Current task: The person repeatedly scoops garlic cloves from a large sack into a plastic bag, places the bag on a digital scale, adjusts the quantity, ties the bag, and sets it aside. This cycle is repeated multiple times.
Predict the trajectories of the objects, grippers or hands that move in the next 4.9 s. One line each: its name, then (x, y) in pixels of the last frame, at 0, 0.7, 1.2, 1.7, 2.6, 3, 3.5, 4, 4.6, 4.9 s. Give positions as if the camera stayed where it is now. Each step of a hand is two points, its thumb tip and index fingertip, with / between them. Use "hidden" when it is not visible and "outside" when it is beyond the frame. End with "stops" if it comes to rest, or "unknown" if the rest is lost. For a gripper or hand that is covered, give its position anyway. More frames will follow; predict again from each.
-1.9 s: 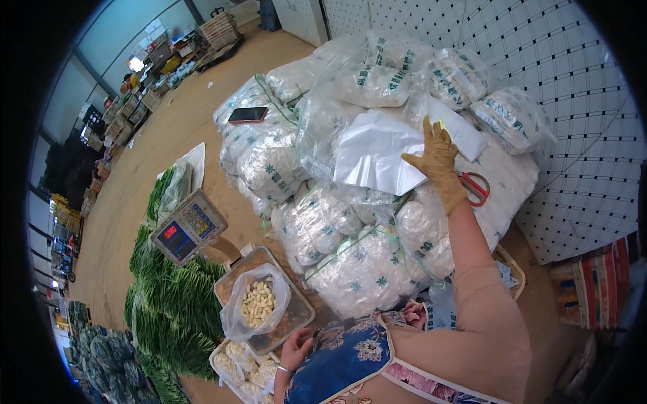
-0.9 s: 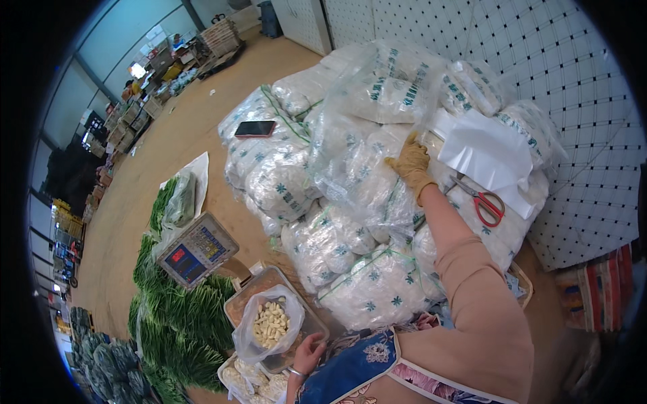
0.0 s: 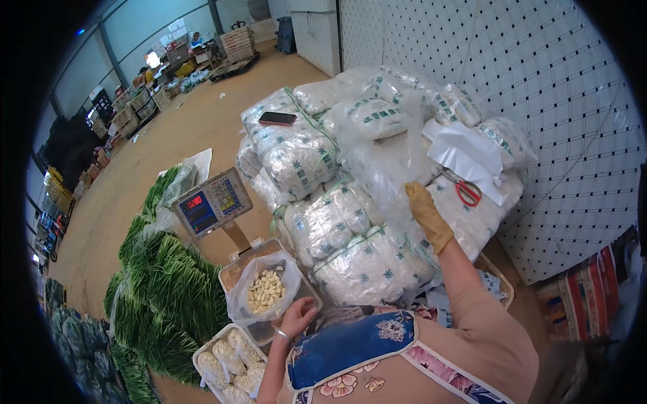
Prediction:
large clear plastic sack: (384, 157) (390, 149) (378, 171) stops
white garlic pack with green print: (376, 118) (350, 141) (348, 147) (352, 213) (358, 232) (346, 254) (353, 271) (369, 278) stops
left hand: (314, 312)/(311, 301) (331, 306)/(328, 297) (319, 333)/(315, 326) (322, 332)/(318, 324) (319, 339)/(315, 332) (328, 279)/(321, 261) (326, 271)/(326, 267) (342, 271)/(337, 273) (359, 266)/(357, 266) (355, 265)/(356, 264)
right hand: (404, 187)/(407, 192) (383, 186)/(384, 166) (373, 158)/(385, 159) (373, 234)/(382, 239) (360, 198)/(370, 193) (369, 276)/(375, 260) (372, 276)/(378, 268) (382, 270)/(383, 262) (367, 261)/(370, 259) (364, 256)/(363, 259)

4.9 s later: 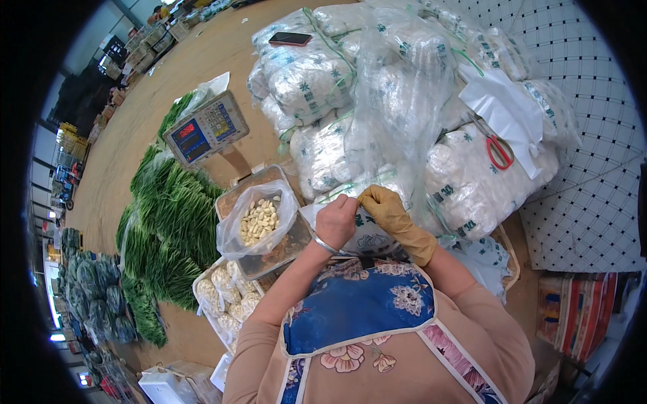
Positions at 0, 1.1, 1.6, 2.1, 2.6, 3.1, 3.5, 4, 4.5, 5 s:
white garlic pack with green print: (362, 228) (362, 229) (363, 226) (372, 222) (372, 231) (352, 242) (356, 238) (352, 236) (352, 234) (347, 232)
clear bag of peeled garlic: (258, 220) (258, 220) (258, 220) (258, 220) (258, 220) (258, 220) (257, 220) (275, 221) (282, 217) (276, 212)
torn piece of white plastic: hidden hidden hidden (467, 151) (449, 265) hidden hidden hidden hidden hidden
left hand: (353, 207)/(354, 207) (352, 202)/(354, 204) (352, 202)/(352, 204) (352, 210)/(353, 211) (351, 227)/(352, 224) (354, 239)/(356, 226) (276, 234)/(269, 224) (263, 228)/(264, 227) (279, 224)/(272, 216) (248, 220)/(246, 213)
right hand: (364, 198)/(364, 201) (357, 198)/(353, 203) (376, 179)/(367, 183) (507, 127)/(490, 130) (452, 243)/(450, 237) (355, 219)/(354, 209) (360, 224)/(357, 224) (362, 224)/(360, 222) (363, 221)/(360, 221) (370, 219)/(369, 222)

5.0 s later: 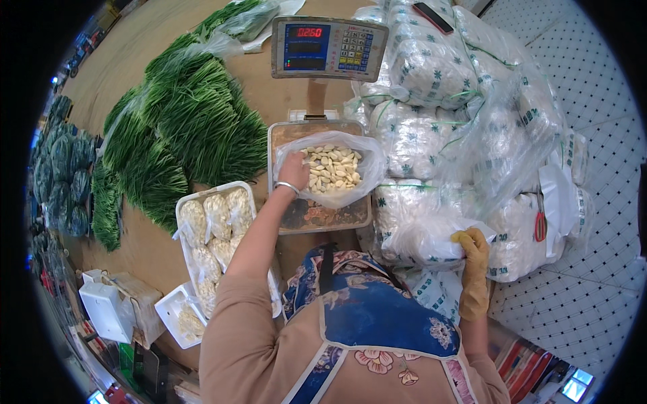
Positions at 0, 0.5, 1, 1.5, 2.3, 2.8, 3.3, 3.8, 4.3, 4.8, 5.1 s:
white garlic pack with green print: (433, 237) (436, 245) (373, 221) (362, 221) (370, 229) (368, 225) (360, 218) (364, 220) (364, 227) (366, 230) (363, 225)
left hand: (305, 165)/(305, 156) (412, 218)/(420, 177) (337, 201)/(367, 197) unknown
right hand: (461, 237)/(457, 238) (476, 244)/(473, 232) (338, 167)/(333, 165) (332, 165)/(327, 165) (339, 168)/(331, 165) (340, 162)/(331, 158) (333, 155)/(326, 155) (338, 157)/(329, 155) (341, 162)/(331, 157) (343, 163)/(335, 159) (333, 157)/(329, 156)

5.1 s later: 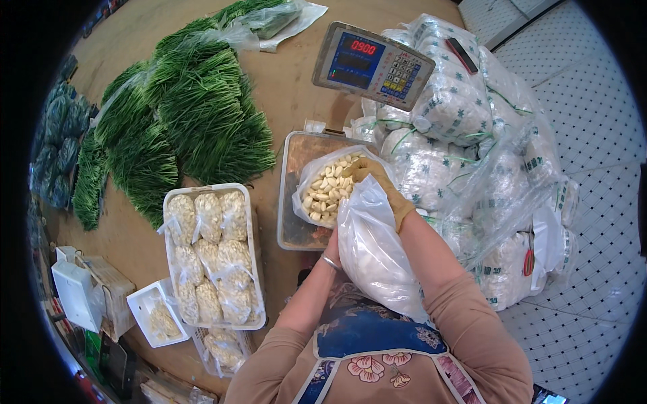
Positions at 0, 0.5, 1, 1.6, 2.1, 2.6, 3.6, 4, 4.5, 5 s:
white garlic pack with green print: (376, 249) (377, 251) (377, 255) (416, 254) (461, 248) (457, 242) (460, 244) (472, 245) stops
clear bag of peeled garlic: (332, 187) (332, 187) (332, 187) (332, 187) (332, 187) (332, 187) (349, 187) (352, 194) stops
left hand: (344, 212)/(367, 209) (345, 212)/(368, 210) (349, 225)/(368, 223) (405, 232)/(407, 222) (384, 235)/(385, 228) (300, 220)/(298, 214) (297, 166)/(303, 174) (312, 192)/(315, 171) (326, 197)/(324, 179) (325, 199)/(323, 187)
right hand: (355, 178)/(350, 176) (357, 178)/(354, 177) (374, 194)/(369, 188) (460, 235)/(462, 231) (493, 256)/(491, 251) (477, 237)/(476, 232) (485, 232)/(487, 229) (506, 232)/(506, 226) (333, 181)/(336, 176) (445, 196)/(443, 191)

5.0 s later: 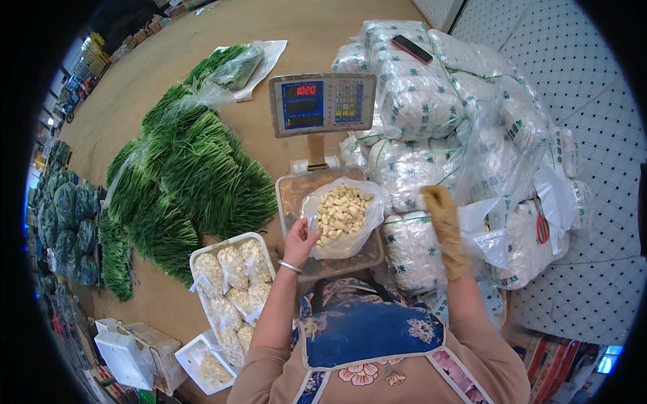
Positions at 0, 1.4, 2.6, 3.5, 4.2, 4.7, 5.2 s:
clear bag of peeled garlic: (343, 216) (318, 243) (323, 241) stops
left hand: (319, 231)/(315, 220) (339, 249)/(338, 235) (323, 229)/(318, 231) (293, 230)/(298, 244) (319, 220)/(322, 225) (326, 235)/(323, 219) (323, 229)/(325, 217)
right hand: (425, 196)/(424, 192) (318, 257)/(314, 226) (326, 217)/(326, 227) (349, 198)/(350, 202) (326, 218)/(329, 218) stops

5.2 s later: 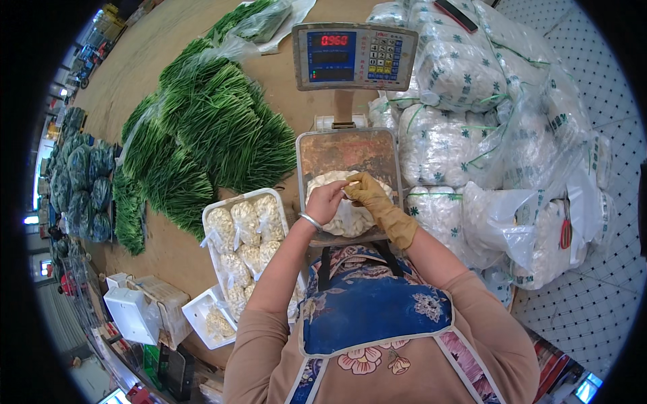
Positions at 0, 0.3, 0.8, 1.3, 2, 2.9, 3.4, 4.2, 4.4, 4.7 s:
clear bag of peeled garlic: (347, 206) (346, 206) (347, 206) (346, 206) (345, 200) (292, 248) (247, 273) hidden hidden hidden
left hand: (344, 195)/(347, 181) (343, 194)/(344, 188) (345, 187)/(339, 182) (338, 195)/(336, 194) (357, 214)/(353, 214) (282, 257)/(279, 254) (254, 276)/(258, 276) (304, 248)/(305, 247) (308, 251)/(308, 249) (298, 266)/(298, 264)
right hand: (347, 187)/(349, 184) (343, 193)/(349, 170) (344, 182)/(343, 187) (346, 184)/(347, 182) (358, 162)/(360, 164) (337, 212)/(331, 205) (343, 233)/(341, 229) (541, 206)/(540, 203) (556, 204)/(553, 202) (573, 197)/(571, 196)

